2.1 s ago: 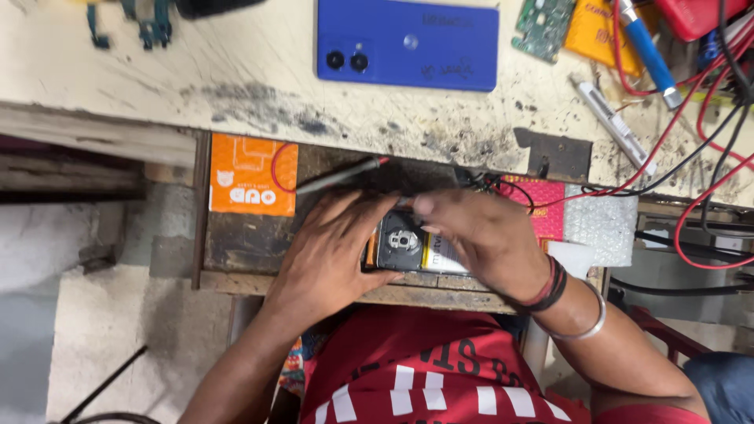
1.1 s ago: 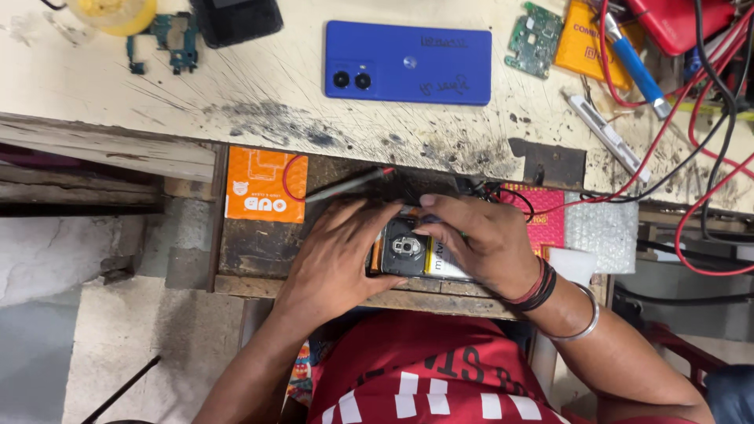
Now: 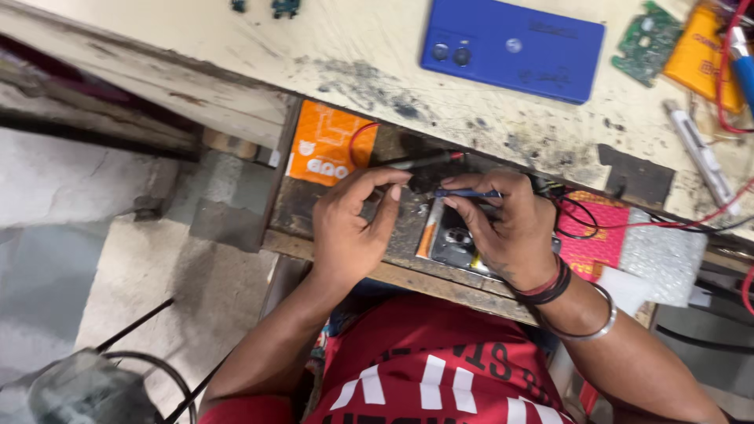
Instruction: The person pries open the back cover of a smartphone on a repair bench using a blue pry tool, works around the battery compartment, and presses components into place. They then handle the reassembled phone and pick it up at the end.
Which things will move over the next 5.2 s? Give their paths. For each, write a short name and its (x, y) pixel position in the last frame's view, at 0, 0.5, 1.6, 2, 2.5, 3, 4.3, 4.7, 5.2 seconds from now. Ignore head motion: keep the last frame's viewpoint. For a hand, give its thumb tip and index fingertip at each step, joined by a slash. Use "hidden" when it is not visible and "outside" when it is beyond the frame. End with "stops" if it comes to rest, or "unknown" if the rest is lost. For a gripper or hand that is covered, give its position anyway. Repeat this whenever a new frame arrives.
blue-handled pry tool: (467, 193) (498, 189) (485, 218) (485, 224) (510, 224) (495, 253) hidden hidden hidden
left hand: (397, 187)/(399, 173) (428, 221)/(424, 184) (424, 217)/(415, 207) (425, 220)/(416, 210) (434, 231)/(431, 196) (444, 250)/(447, 215) (434, 245)/(448, 208) (435, 242)/(449, 206) (436, 236)/(449, 204)
right hand: (449, 197)/(485, 182) (489, 197)/(533, 177) (472, 220)/(513, 206) (468, 226)/(509, 216) (492, 227)/(532, 208) (482, 264)/(512, 233) (467, 269)/(463, 262) (462, 269)/(460, 245) (468, 266)/(452, 257)

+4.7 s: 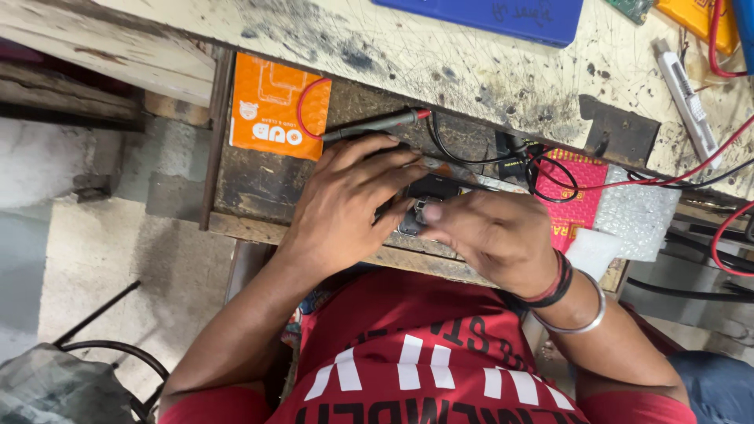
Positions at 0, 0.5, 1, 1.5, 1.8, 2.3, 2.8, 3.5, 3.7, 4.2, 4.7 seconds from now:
blue-handled pry tool: hidden hidden (531, 40) outside outside outside (540, 1) (482, 151) (473, 143) (469, 140) (474, 152)
left hand: (404, 207)/(418, 168) (405, 201)/(418, 166) (419, 193)/(428, 165) (428, 194)/(437, 165) (431, 192)/(439, 165) (433, 191)/(441, 163) (426, 184)/(434, 157) (416, 181)/(414, 146) (412, 160)/(408, 138) (398, 146)/(392, 136) (402, 158)/(391, 150)
right hand: (433, 234)/(430, 211) (439, 231)/(422, 224) (499, 51)/(567, 27) outside outside outside outside (492, 154)/(513, 128) (483, 147)/(498, 119) (478, 141)/(494, 118) (479, 154)/(499, 131)

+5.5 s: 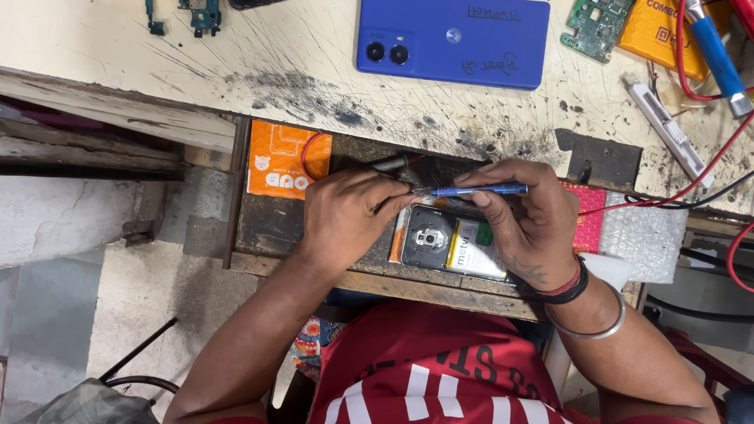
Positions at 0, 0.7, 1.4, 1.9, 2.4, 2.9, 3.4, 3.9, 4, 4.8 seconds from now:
blue-handled pry tool: (471, 190) (468, 192) (471, 191) (470, 192) (496, 204) (470, 215) hidden hidden hidden (434, 211)
left hand: (413, 197)/(401, 189) (408, 198)/(399, 190) (414, 197)/(403, 189) (410, 199)/(401, 191) (417, 194)/(410, 188) (409, 194)/(415, 192) (405, 191)/(419, 185) (391, 176)/(409, 162) (388, 183)/(411, 162) (400, 183)/(408, 170)
right hand: (477, 192)/(492, 173) (473, 194)/(486, 176) (474, 193)/(492, 174) (476, 195)/(493, 177) (492, 207)/(527, 179) (457, 215)/(483, 197) (456, 225)/(448, 208) (443, 226)/(439, 205) (451, 227)/(438, 209) (439, 222)/(443, 192)

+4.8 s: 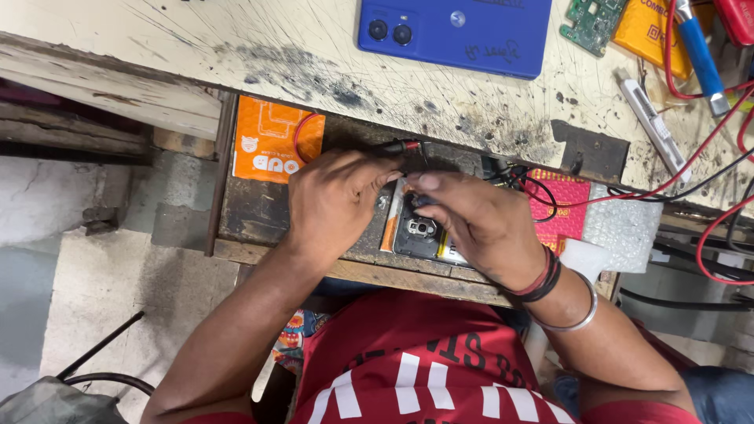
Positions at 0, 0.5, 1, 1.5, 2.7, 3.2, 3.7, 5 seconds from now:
blue-handled pry tool: (422, 201) (472, 181) (466, 181) (480, 174) (490, 180) (449, 219) (443, 224) hidden
left hand: (388, 173)/(396, 160) (404, 188)/(396, 175) (407, 194)/(396, 181) (404, 187)/(397, 176) (395, 183)/(397, 173) (397, 198)/(407, 194) (404, 196)/(416, 191) (377, 188)/(391, 179)
right hand: (425, 213)/(433, 183) (454, 190)/(503, 166) (450, 192)/(496, 165) (459, 183)/(512, 155) (466, 189)/(523, 161) (434, 231)/(454, 192) (429, 234)/(443, 201) (409, 232)/(380, 217)

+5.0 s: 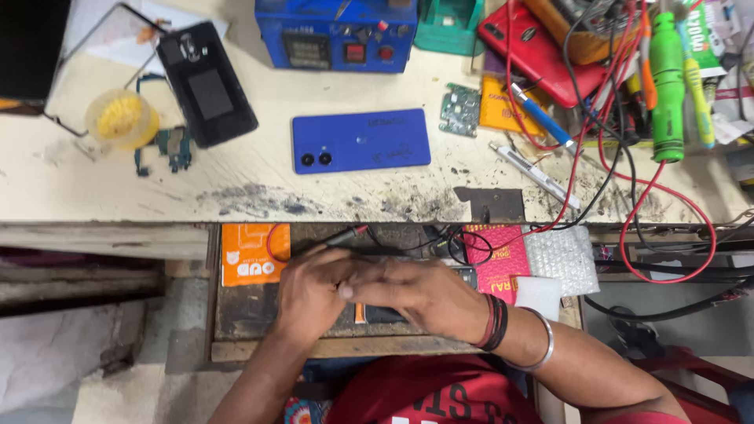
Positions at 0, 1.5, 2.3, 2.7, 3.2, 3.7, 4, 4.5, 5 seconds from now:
blue-handled pry tool: hidden (421, 246) (415, 257) (417, 255) (418, 256) (419, 256) (434, 259) (449, 279) (429, 306)
left hand: (355, 273)/(365, 262) (371, 270)/(363, 262) (380, 283)/(361, 274) (380, 284)/(362, 274) (379, 282)/(363, 276) (377, 280)/(363, 273) (375, 277)/(367, 269) (380, 291)/(386, 280) (382, 290)/(388, 280)
right hand: (384, 306)/(351, 297) (414, 257)/(439, 221) (406, 269)/(433, 236) (407, 268)/(435, 233) (408, 270)/(434, 235) (409, 270)/(436, 234) (419, 274)/(448, 231) (438, 293)/(450, 249) (427, 319)/(428, 281)

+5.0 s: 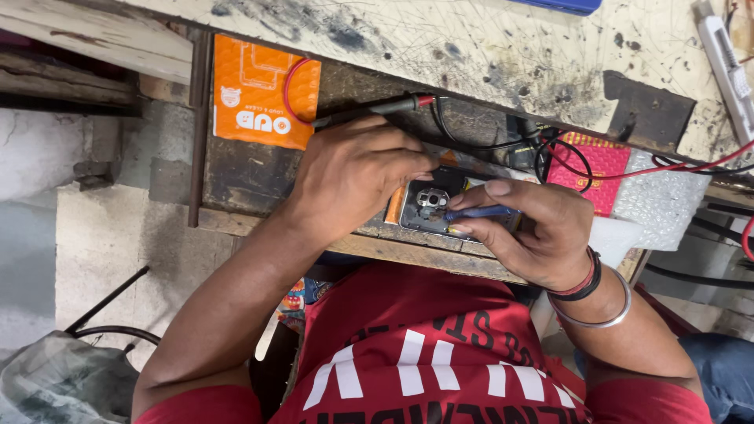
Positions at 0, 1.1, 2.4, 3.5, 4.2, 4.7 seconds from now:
blue-handled pry tool: (477, 212) hidden hidden (428, 166) hidden hidden
left hand: (415, 175)/(426, 164) (384, 160)/(403, 155) (345, 146)/(359, 132) (349, 160)/(345, 143) (363, 159)/(356, 144) (350, 151)/(344, 133)
right hand: (465, 224)/(492, 184) (424, 251)/(392, 275) (381, 226)/(350, 215) (417, 177)/(429, 145) (404, 182)/(419, 154) (400, 180)/(414, 159)

